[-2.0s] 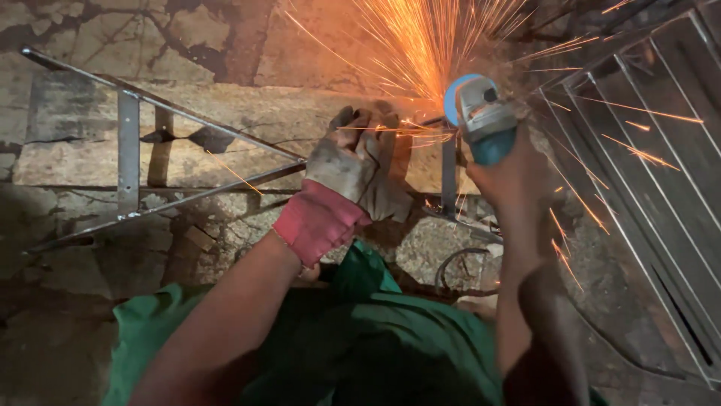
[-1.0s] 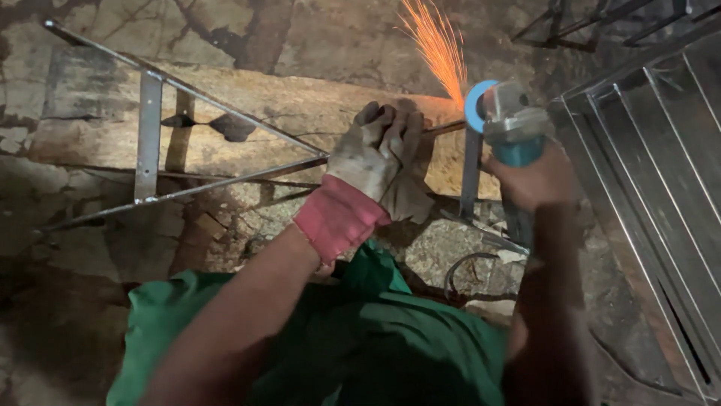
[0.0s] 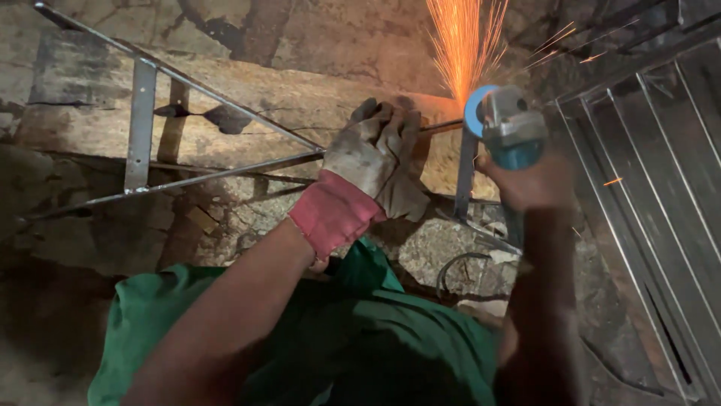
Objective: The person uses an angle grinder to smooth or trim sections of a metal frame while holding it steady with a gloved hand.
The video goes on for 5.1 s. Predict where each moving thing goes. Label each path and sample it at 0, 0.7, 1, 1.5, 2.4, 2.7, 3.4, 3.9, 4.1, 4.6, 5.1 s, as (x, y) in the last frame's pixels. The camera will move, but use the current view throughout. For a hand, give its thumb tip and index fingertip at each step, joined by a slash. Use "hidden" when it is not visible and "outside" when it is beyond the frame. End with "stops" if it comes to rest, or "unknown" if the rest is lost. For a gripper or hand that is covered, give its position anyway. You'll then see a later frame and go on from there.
angle grinder with blue disc: (513, 135) (519, 129) (500, 130) (503, 125) (526, 134) (522, 141) (517, 184) (504, 225) (498, 207) (511, 249) (507, 212)
left hand: (401, 140)/(413, 113) (398, 145)/(412, 119) (402, 153)/(412, 114) (389, 169)/(394, 136) (364, 226)/(359, 230) (393, 194)/(395, 157) (394, 146)/(406, 116) (394, 136)/(403, 116) (394, 141)/(408, 114) (400, 147)/(412, 107) (398, 141)/(410, 113)
right hand: (482, 163)/(524, 134) (486, 159)/(527, 126) (474, 161)/(513, 133) (475, 156)/(517, 123) (490, 161)/(533, 133) (493, 170)/(520, 147) (516, 229)/(506, 214) (492, 259)/(511, 228) (486, 243)/(509, 227) (500, 285)/(523, 256) (491, 246)/(518, 232)

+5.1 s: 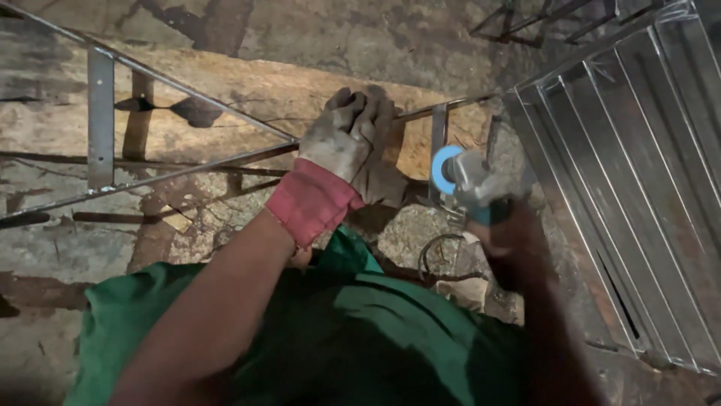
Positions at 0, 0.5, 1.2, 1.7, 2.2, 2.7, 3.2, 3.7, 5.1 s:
angle grinder with blue disc: (479, 193) (487, 181) (534, 92) (530, 96) (529, 94) (534, 95) (555, 95) (509, 98) (485, 172)
X-shaped metal frame: (297, 143) (301, 140) (306, 139) (312, 137) (311, 137) (311, 135) stops
left hand: (370, 130)/(380, 101) (368, 122)/(374, 97) (373, 123)/(384, 94) (378, 124)/(385, 95) (387, 138)/(391, 98) (378, 121)/(387, 96) (376, 123)/(389, 92) (381, 134)/(392, 96) (388, 147)/(391, 99)
right hand: (467, 227)/(490, 212) (478, 212)/(493, 199) (512, 117)/(547, 102) (510, 124)/(538, 105) (507, 121)/(530, 109) (509, 120)/(533, 111) (528, 125)/(556, 115) (493, 131)/(518, 114) (476, 209)/(492, 181)

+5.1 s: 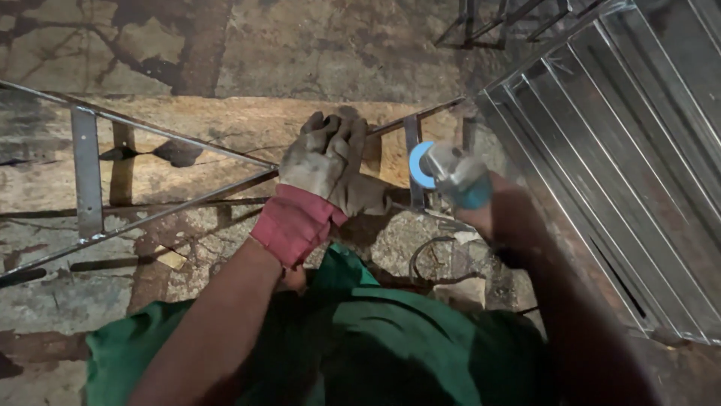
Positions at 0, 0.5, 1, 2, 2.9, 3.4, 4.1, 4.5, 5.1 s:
angle grinder with blue disc: (460, 179) (536, 232) (528, 232) (463, 214) (508, 222) (515, 218) (449, 214) (447, 217) (486, 237)
X-shaped metal frame: (278, 169) (274, 157) (287, 157) (279, 154) (284, 158) (363, 168) (375, 171) (366, 172) (375, 168)
left hand: (360, 168)/(356, 123) (321, 132)/(320, 122) (324, 126)/(321, 121) (336, 151)/(327, 116) (147, 169)/(115, 153) (215, 161)/(185, 143) (227, 177)/(195, 158) (239, 178)/(205, 161) (240, 176)/(206, 158)
right hand: (456, 216)/(469, 186) (518, 256)/(537, 229) (513, 263)/(526, 245) (461, 251)/(485, 217) (496, 255)/(515, 226) (501, 249)/(525, 233) (449, 253)/(468, 217) (442, 252)/(456, 217) (482, 270)/(495, 249)

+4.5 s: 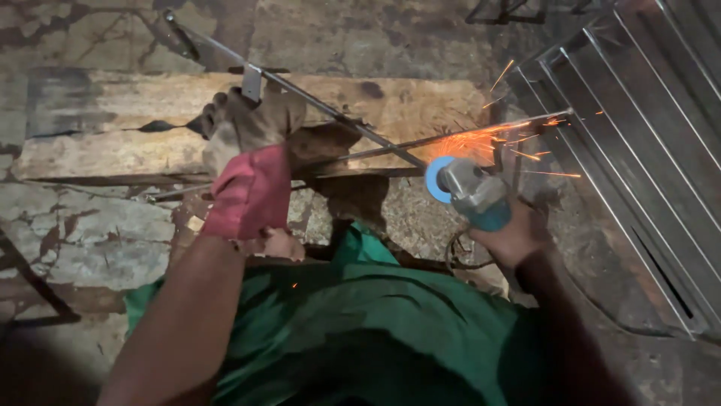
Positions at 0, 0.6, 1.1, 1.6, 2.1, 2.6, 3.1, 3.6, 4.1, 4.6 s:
angle grinder with blue disc: (475, 196) (518, 219) (567, 215) (552, 141) (532, 138) (503, 134) (449, 157) (428, 166) (422, 160) (424, 167)
X-shaped metal frame: (392, 148) (402, 144) (391, 153) (412, 146) (395, 145) (391, 144) (393, 154) (364, 152) (362, 148) (359, 159)
left hand: (267, 151)/(237, 134) (269, 149)/(238, 132) (272, 151)/(238, 134) (281, 148)/(243, 130) (287, 148)/(249, 130) (286, 143)/(245, 125) (285, 123)/(242, 107) (291, 113)/(237, 100) (290, 114)/(223, 92) (294, 119)/(245, 106)
right hand: (468, 232)/(486, 197) (512, 254)/(528, 232) (548, 242)/(579, 233) (528, 169)/(552, 157) (510, 168)/(535, 162) (486, 175)/(510, 158) (442, 193)/(464, 161) (428, 207)/(453, 177) (418, 200)/(436, 175) (421, 205)/(442, 188)

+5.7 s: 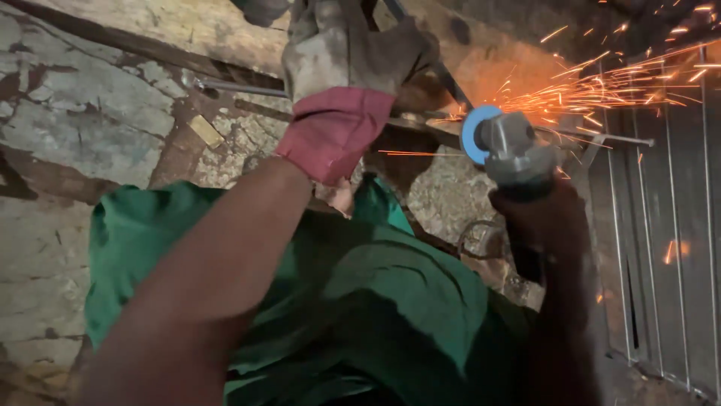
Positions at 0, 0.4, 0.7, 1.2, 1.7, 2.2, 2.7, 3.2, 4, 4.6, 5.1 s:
angle grinder with blue disc: (517, 159) (515, 146) (524, 158) (525, 154) (521, 148) (526, 132) (531, 151) (530, 142) (530, 148) (532, 143) (518, 152)
left hand: (424, 40)/(369, 10) (413, 48)/(366, 26) (418, 44)/(363, 14) (411, 41)/(352, 6) (411, 61)/(373, 19) (423, 83)/(380, 24) (414, 40)/outside (412, 44)/outside (411, 38)/outside stops
right hand: (500, 203)/(521, 187) (499, 193)/(520, 183) (501, 198)/(520, 180) (501, 192)/(530, 181) (497, 176)/(525, 161) (503, 165)/(538, 136) (503, 180)/(541, 154) (506, 175)/(544, 142) (500, 175)/(544, 148) (498, 173)/(538, 146) (493, 182)/(529, 151)

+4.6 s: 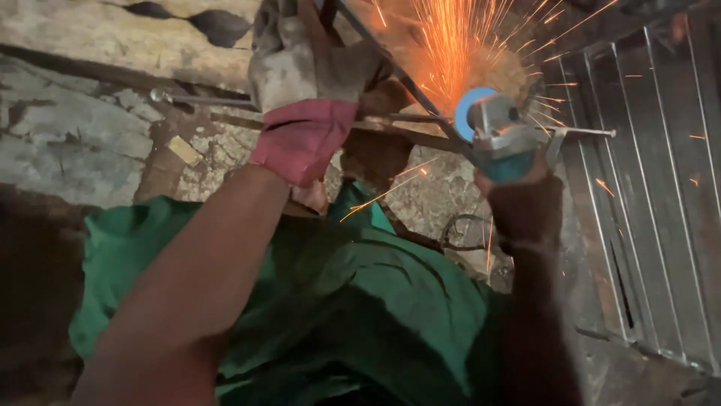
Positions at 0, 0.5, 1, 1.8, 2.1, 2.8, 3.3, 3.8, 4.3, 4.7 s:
angle grinder with blue disc: (500, 140) (488, 149) (489, 137) (504, 132) (497, 138) (500, 167) (497, 166) (493, 162) (482, 156) (494, 154)
left hand: (372, 49)/outside (370, 48)/outside (384, 52)/(334, 7) (400, 51)/(361, 2) (390, 62)/(361, 31) (390, 50)/outside (391, 77)/(347, 11) (383, 49)/outside (379, 52)/(330, 2) (373, 41)/outside
right hand: (471, 170)/(506, 142) (466, 180)/(498, 148) (470, 177)/(498, 147) (480, 166)/(514, 140) (474, 174)/(504, 149) (482, 206)/(505, 197) (477, 204)/(501, 191) (479, 202)/(497, 187) (471, 197)/(488, 179) (479, 196)/(504, 186)

